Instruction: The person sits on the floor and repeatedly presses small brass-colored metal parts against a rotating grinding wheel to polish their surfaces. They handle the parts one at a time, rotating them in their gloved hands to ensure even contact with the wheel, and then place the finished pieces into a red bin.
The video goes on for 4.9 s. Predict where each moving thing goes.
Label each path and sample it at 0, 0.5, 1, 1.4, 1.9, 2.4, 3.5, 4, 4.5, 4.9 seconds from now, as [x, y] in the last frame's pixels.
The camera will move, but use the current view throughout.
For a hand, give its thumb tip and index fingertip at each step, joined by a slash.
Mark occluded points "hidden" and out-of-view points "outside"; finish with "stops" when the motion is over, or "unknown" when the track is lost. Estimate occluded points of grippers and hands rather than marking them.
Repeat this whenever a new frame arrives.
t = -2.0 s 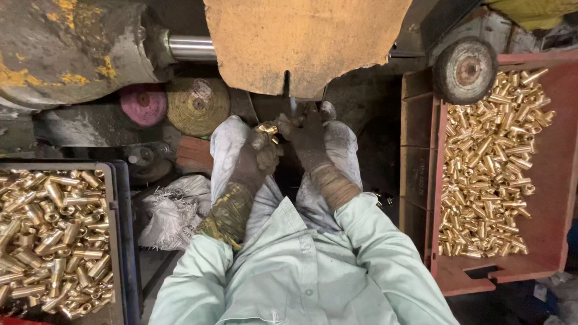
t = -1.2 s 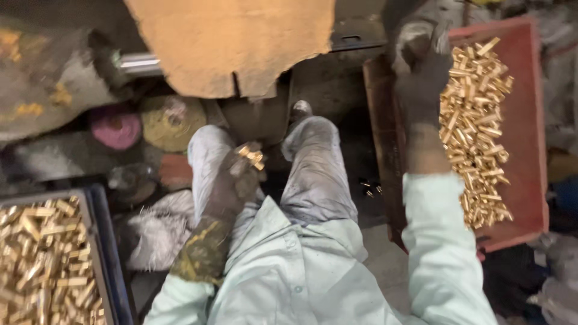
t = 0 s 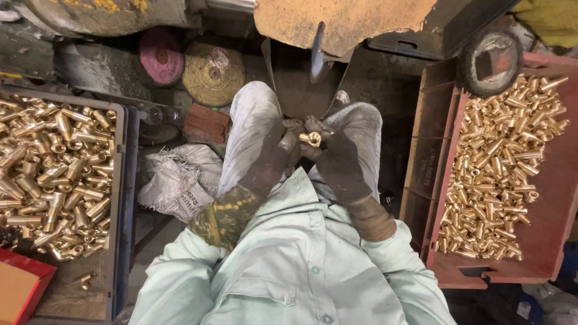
brass tee fitting: [312, 139] [324, 98] [313, 94] [307, 108] [324, 86] [320, 104] [315, 105] [319, 100] [324, 95] [310, 101]
left hand: [292, 135]/[298, 134] [312, 91]/[313, 93] [304, 92]/[305, 95] [304, 85]/[308, 89] [308, 86]/[308, 88] [310, 87]/[310, 91] [307, 90]/[309, 97] [308, 89]/[311, 95] [311, 90]/[309, 85] [309, 82]/[313, 80]
right hand: [305, 149]/[312, 124] [323, 104]/[329, 80] [315, 92]/[316, 83] [320, 118]/[319, 118] [323, 89]/[325, 81] [324, 98]/[323, 91] [337, 102]/[334, 100] [326, 118]/[327, 117] [321, 98]/[326, 89] [323, 113]/[325, 110]

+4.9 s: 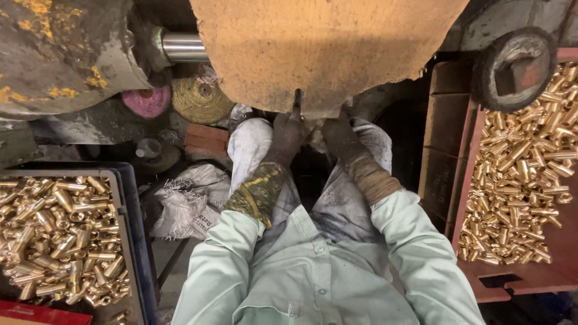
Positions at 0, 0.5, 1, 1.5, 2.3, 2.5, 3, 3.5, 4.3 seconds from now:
brass tee fitting: [304, 125] [316, 143] [308, 179] [310, 153] [315, 165] [311, 170] [350, 185] [305, 134] [310, 122]
reddish-brown polishing compound block: [518, 76] [518, 76] [522, 72] [316, 131] [335, 131] [512, 76] [524, 69] stops
left hand: [299, 109]/[304, 105] [305, 139]/[306, 138] [294, 178]/[305, 174] [297, 154]/[301, 149] [303, 166]/[304, 151] [301, 173]/[303, 161] [341, 187]/[341, 173] [296, 108]/[298, 103] [302, 114]/[302, 98]
right hand: [321, 132]/[322, 128] [315, 147]/[316, 141] [502, 82]/[533, 72] [314, 138]/[306, 134] [336, 134]/[342, 123] [478, 85]/[507, 78] [380, 168]/[361, 163] [312, 140]/[315, 128] [330, 147]/[333, 146]

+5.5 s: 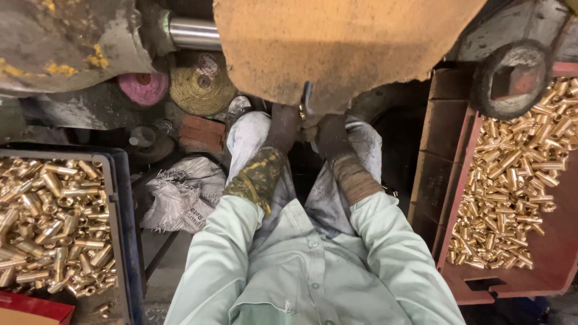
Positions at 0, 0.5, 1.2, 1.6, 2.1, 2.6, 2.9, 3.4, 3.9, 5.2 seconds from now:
brass tee fitting: [303, 113] [318, 159] [311, 124] [311, 122] [308, 117] [325, 182] [316, 184] [309, 124] [305, 115] [301, 112]
left hand: [299, 112]/[300, 105] [298, 130]/[302, 137] [297, 112]/[300, 132] [296, 112]/[303, 136] [300, 109]/[307, 127] [301, 179]/[298, 169] [306, 183]/[308, 172] [301, 110]/[303, 114] [300, 110]/[303, 111] [302, 117]/[298, 107]
right hand: [311, 120]/[310, 121] [328, 166]/[327, 147] [321, 128]/[319, 129] [324, 125]/[324, 124] [327, 122]/[319, 125] [318, 201]/[327, 163] [307, 205]/[314, 169] [302, 133]/[305, 128] [307, 135]/[307, 131] [300, 122]/[301, 124]

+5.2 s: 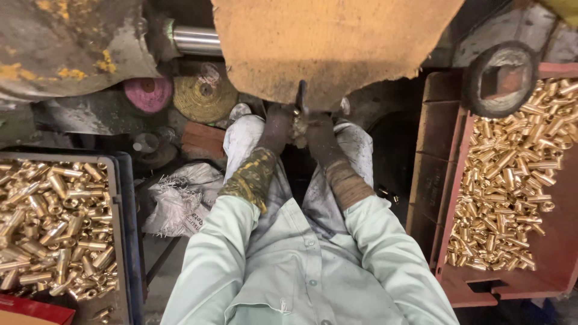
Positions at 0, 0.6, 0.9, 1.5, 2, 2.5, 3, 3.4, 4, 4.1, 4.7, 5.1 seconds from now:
brass tee fitting: [297, 113] [317, 175] [315, 148] [304, 126] [302, 120] [307, 120] [304, 120] [311, 125] [306, 120] [302, 116] [299, 126] [298, 114]
left hand: [299, 118]/[295, 109] [306, 180]/[306, 168] [300, 147]/[297, 136] [293, 112]/[296, 114] [294, 113]/[297, 117] [292, 107]/[294, 106] [294, 107]/[297, 110] [294, 120]/[292, 111] [292, 107]/[296, 105] [293, 105]/[298, 104] [291, 127]/[283, 117] [294, 118]/[289, 117]
right hand: [296, 121]/[297, 123] [314, 180]/[311, 167] [310, 157]/[323, 126] [303, 134]/[307, 129] [304, 127]/[304, 136] [304, 130]/[312, 113] [302, 125]/[308, 121] [307, 135]/[316, 106] [303, 127]/[309, 126] [303, 124]/[306, 124] [298, 137]/[294, 132] [305, 124]/[302, 117]

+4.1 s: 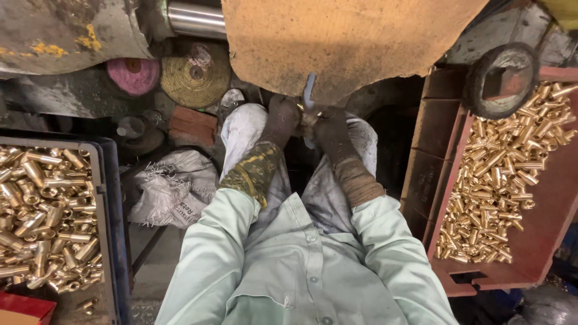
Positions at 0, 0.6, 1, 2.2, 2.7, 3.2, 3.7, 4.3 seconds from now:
reddish-brown polishing compound block: [505, 82] [505, 82] [505, 82] hidden [506, 91] [325, 130] [304, 125] [514, 88]
left hand: [293, 97]/[297, 96] [293, 118]/[285, 108] [295, 109]/[289, 109] [50, 152]/[23, 151] [181, 168]/[170, 170] [317, 139]/[318, 123] [298, 126]/[302, 124] [289, 158]/[296, 148]
right hand: [304, 116]/[306, 116] [299, 129]/[295, 123] [305, 116]/[301, 109] [419, 132]/[424, 120] [485, 92]/[523, 75] [319, 143]/[335, 110] [299, 124]/[309, 99] [486, 91]/[533, 68]

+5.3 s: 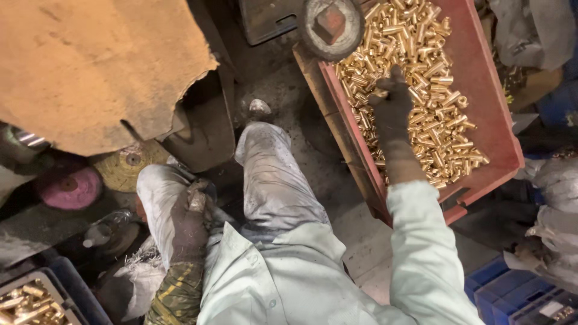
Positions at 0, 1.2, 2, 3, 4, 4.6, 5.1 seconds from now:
brass tee fitting: hidden [204, 177] [223, 155] [212, 141] [223, 147] [222, 151] [236, 153]
left hand: [199, 194]/[206, 185] [184, 185]/[187, 181] [209, 143]/[217, 146] [201, 149]/[202, 148] [208, 142]/[211, 137] [203, 145]/[212, 145] [227, 152]/[218, 135]
right hand: [375, 91]/[388, 69] [211, 185]/[202, 164] [216, 153]/[216, 151] [211, 145]/[209, 139] [220, 161]/[214, 150] [220, 139]/[219, 142] [243, 151]/[246, 147]

